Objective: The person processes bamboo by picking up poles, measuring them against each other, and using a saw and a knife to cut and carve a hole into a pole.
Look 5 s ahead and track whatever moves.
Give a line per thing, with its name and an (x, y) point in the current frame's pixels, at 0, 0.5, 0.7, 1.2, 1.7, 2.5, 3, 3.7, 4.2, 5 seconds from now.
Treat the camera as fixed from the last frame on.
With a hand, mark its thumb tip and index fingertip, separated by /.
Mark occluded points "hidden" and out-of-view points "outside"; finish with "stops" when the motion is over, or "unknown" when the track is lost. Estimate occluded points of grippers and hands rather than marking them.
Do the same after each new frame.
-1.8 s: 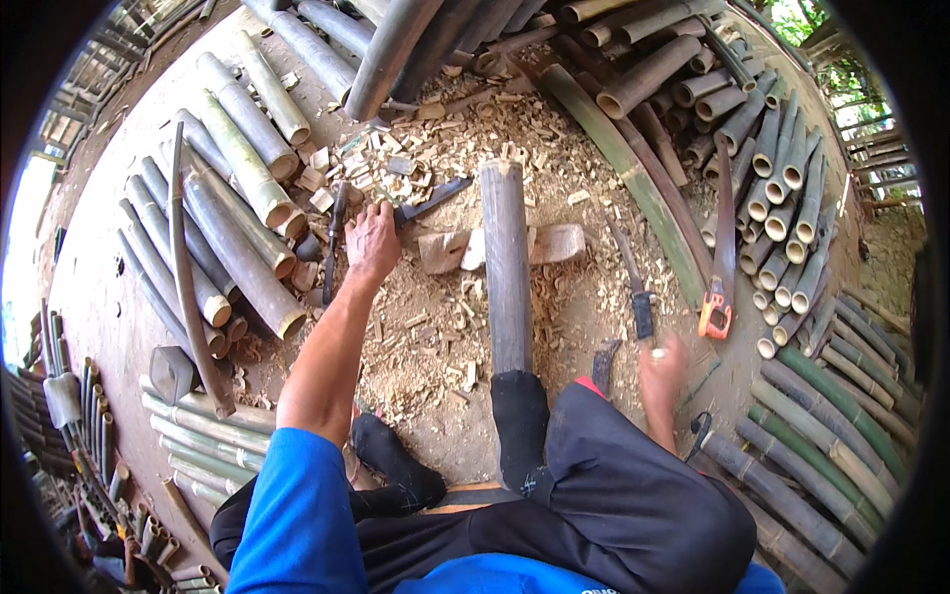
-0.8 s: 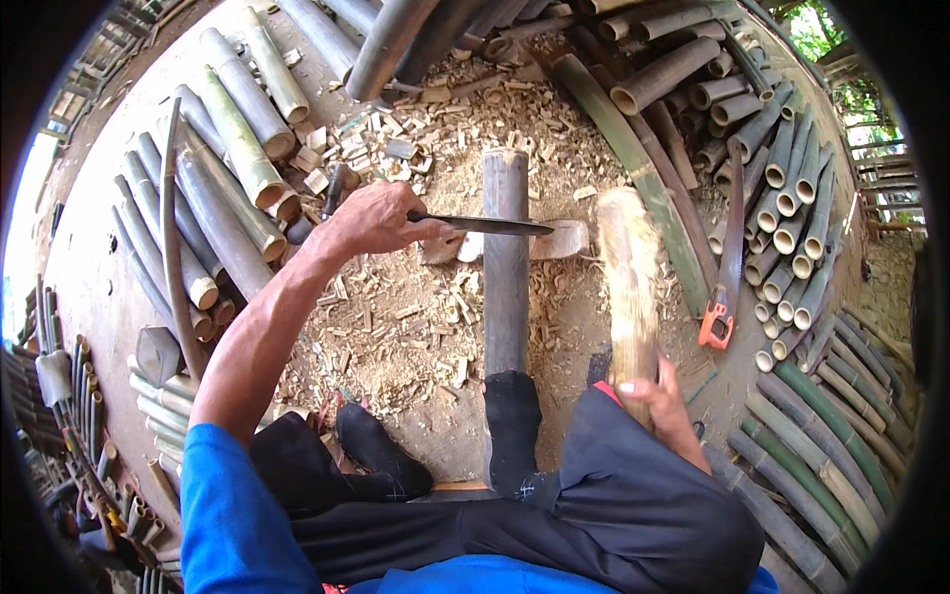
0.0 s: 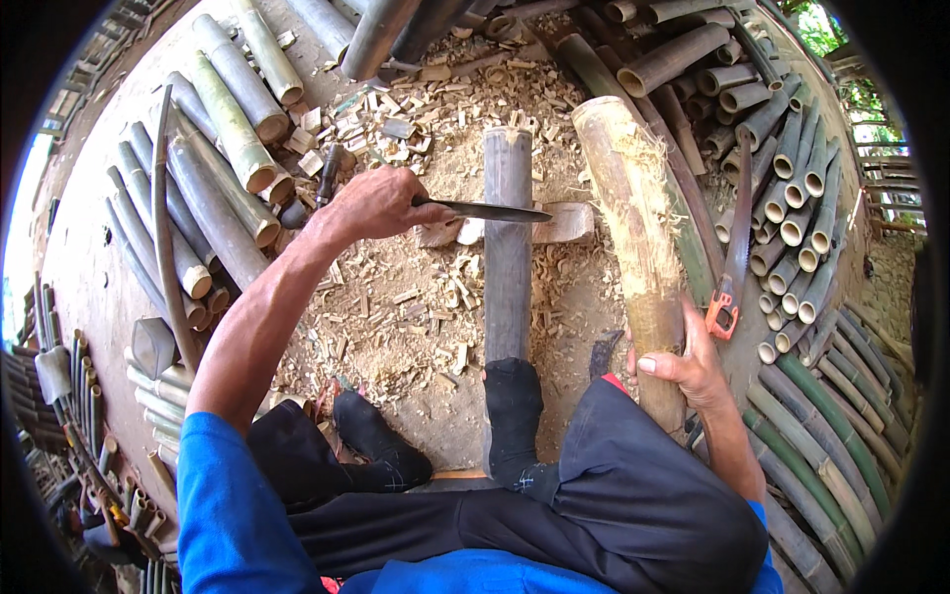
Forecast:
straight machete with black handle: (468, 209) (471, 212) (458, 215) (474, 213) (471, 211) (470, 211) (460, 222) (455, 295) (459, 287) (453, 283)
frayed bamboo mallet: (644, 260) (642, 250) (742, 133) (827, 163) (732, 126) (812, 127) (690, 150) (665, 252) (634, 236) (553, 276)
left hand: (445, 217)/(417, 214) (445, 220)/(417, 214) (439, 226)/(405, 221) (456, 223)/(420, 217) (458, 225)/(415, 217) (453, 227)/(414, 231) (422, 240)/(401, 238) (419, 303)/(404, 289) (421, 294)/(410, 283) (416, 288)/(404, 284)
right hand: (646, 362)/(646, 286) (645, 353)/(659, 275) (680, 260)/(720, 176) (788, 135)/(797, 91) (793, 137)/(809, 94) (762, 156)/(766, 98) (664, 252)/(685, 159) (653, 299)/(653, 285) (629, 307)/(643, 262) (607, 340)/(625, 273)

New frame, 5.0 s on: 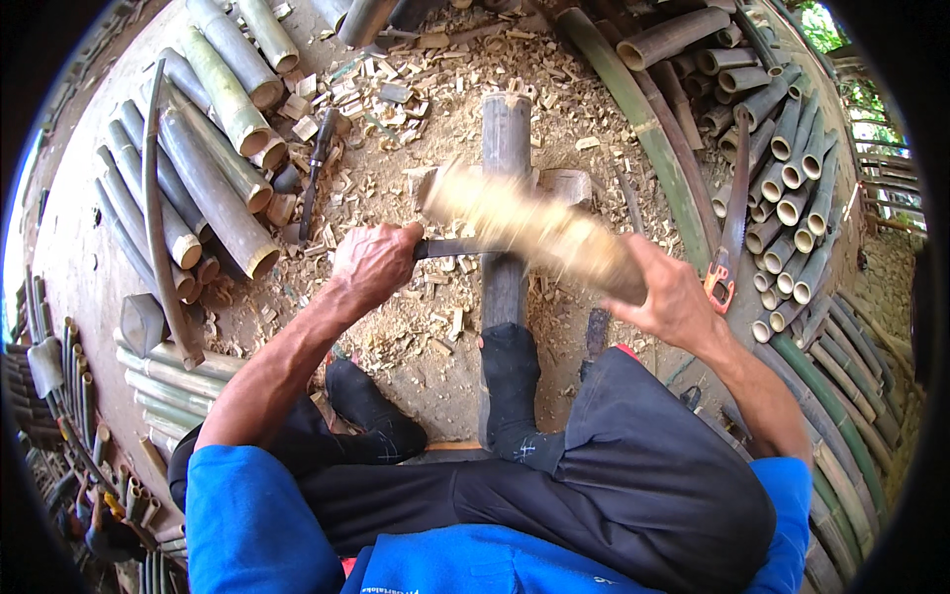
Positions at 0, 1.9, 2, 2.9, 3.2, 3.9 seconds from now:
straight machete with black handle: (450, 247) (456, 233) (450, 234) (449, 230) (446, 226) (436, 141)
frayed bamboo mallet: (552, 238) (551, 246) (536, 245) (536, 249) (508, 293) (655, 88)
left hand: (411, 251)/(400, 248) (406, 233)/(399, 235) (404, 234)/(397, 235) (405, 226)/(397, 225) (404, 223)/(396, 221) (438, 190)/(429, 200)
right hand: (606, 303)/(624, 236) (602, 231)/(597, 222) (607, 220)/(601, 211) (614, 230)/(598, 203) (594, 260)/(583, 243) (657, 223)/(684, 161)

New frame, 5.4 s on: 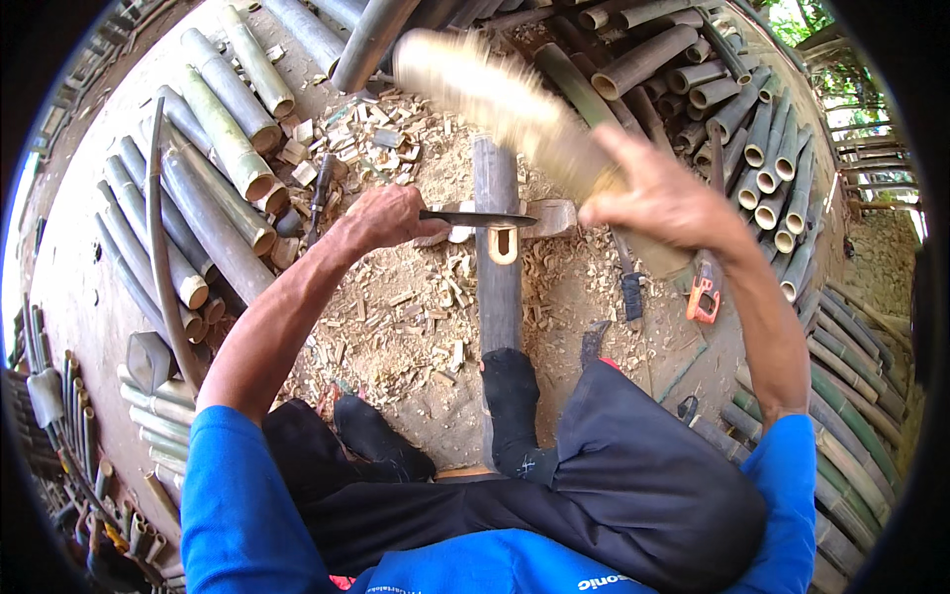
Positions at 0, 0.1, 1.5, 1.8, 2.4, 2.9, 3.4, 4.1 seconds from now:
straight machete with black handle: (460, 218) (453, 219) (455, 274) (448, 276) (440, 270) (453, 268) (439, 263) (442, 256)
frayed bamboo mallet: (546, 134) (582, 98) (622, 164) (549, 200) (516, 287) (544, 342) (502, 363) (572, 105)
left hand: (444, 230)/(406, 225) (439, 231)/(399, 228) (422, 281)/(408, 266) (410, 289)/(394, 284) (395, 269)/(391, 274) (406, 266)/(401, 268) (391, 262)/(387, 262) (430, 276)/(410, 253)
right hand: (585, 214)/(590, 155) (589, 182)/(592, 121) (630, 242)/(621, 201) (583, 281)/(591, 212) (575, 262)/(567, 244) (579, 280)/(571, 263) (570, 304)/(553, 287) (606, 204)/(629, 155)

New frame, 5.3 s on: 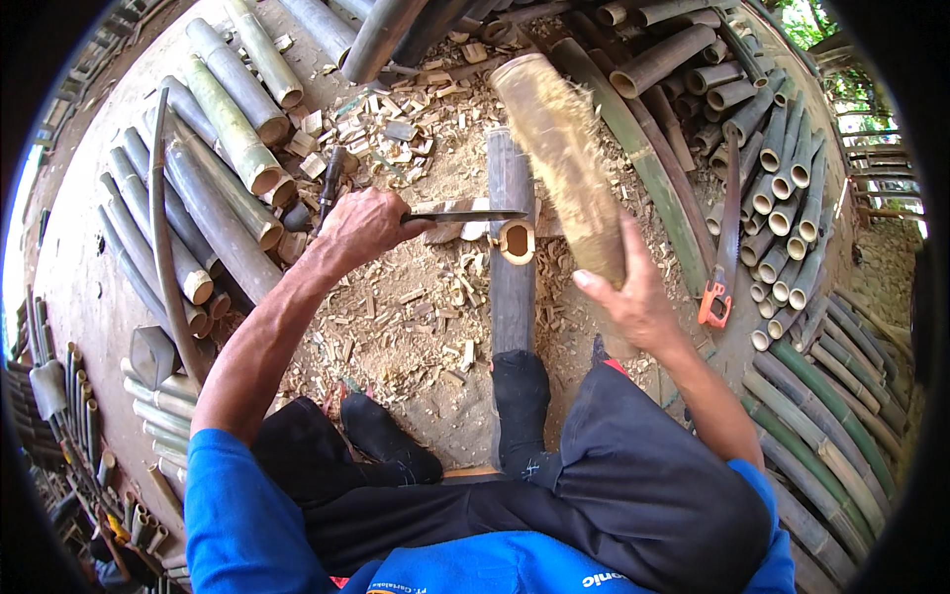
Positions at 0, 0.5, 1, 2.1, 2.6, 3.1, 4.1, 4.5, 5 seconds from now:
straight machete with black handle: (448, 215) (452, 223) (449, 234) (476, 231) (467, 278) (446, 271) (435, 237) (443, 224) (463, 262)
frayed bamboo mallet: (574, 186) (528, 224) (527, 227) (624, 294) (634, 268) (537, 306) (524, 369) (513, 350) (559, 279)
left hand: (431, 228)/(394, 229) (433, 231)/(392, 232) (428, 247)/(386, 244) (464, 236)/(442, 229) (446, 281)/(422, 264) (398, 277)/(393, 275) (426, 249)/(413, 256) (417, 240)/(407, 246) (420, 263)/(413, 262)
right hand: (576, 275)/(613, 201) (541, 271)/(558, 201) (543, 277)/(544, 201) (622, 328)/(644, 281) (626, 323)/(635, 269) (582, 286)/(566, 242) (573, 369)/(535, 328) (578, 360)/(549, 310) (589, 274)/(574, 244)

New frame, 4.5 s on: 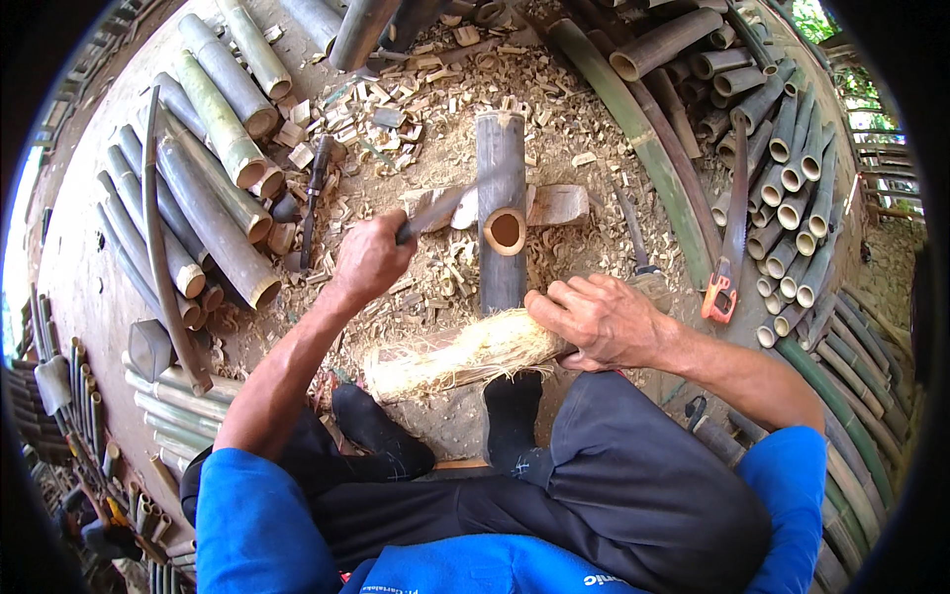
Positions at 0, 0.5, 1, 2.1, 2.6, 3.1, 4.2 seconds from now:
straight machete with black handle: (433, 212) (454, 252) (470, 208) (471, 217) (469, 217) (446, 263) (465, 232)
frayed bamboo mallet: (502, 345) (553, 270) (593, 111) (618, 261) (641, 224) (639, 242) (598, 196)
left hand: (407, 229)/(397, 236) (410, 252)/(404, 251) (459, 234)/(439, 237) (453, 233)/(417, 229) (451, 234)/(417, 231) (445, 270)/(405, 267) (453, 247)/(417, 253)
right hand: (570, 355)/(539, 303) (585, 265)/(568, 234) (628, 204)/(640, 143) (635, 313)/(648, 266) (640, 292)/(668, 238) (627, 290)/(662, 235) (591, 262)/(632, 190)

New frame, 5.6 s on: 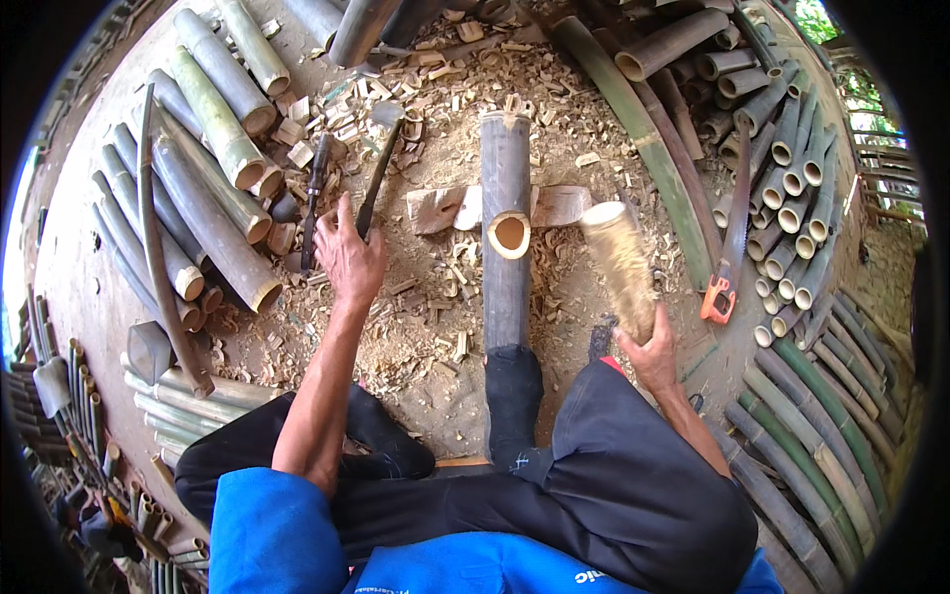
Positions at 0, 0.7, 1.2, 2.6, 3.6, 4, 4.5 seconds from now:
frayed bamboo mallet: (629, 282) (676, 285) stops
curved carving knife: (600, 342) (613, 316) (624, 295) (545, 260) (480, 284) (543, 305) (473, 260)
left hand: (371, 231)/(342, 195) (382, 255)/(381, 251) (462, 255)/(453, 221) (608, 265)/(593, 175) (416, 290)/(409, 281) (553, 383)/(517, 355) (412, 289)/(398, 297)
right hand: (612, 337)/(634, 308) (641, 334)/(653, 317) (615, 311)/(601, 298) (598, 256)/(578, 234) (499, 266)/(463, 276) (530, 278)/(524, 294) (498, 236)/(478, 243)

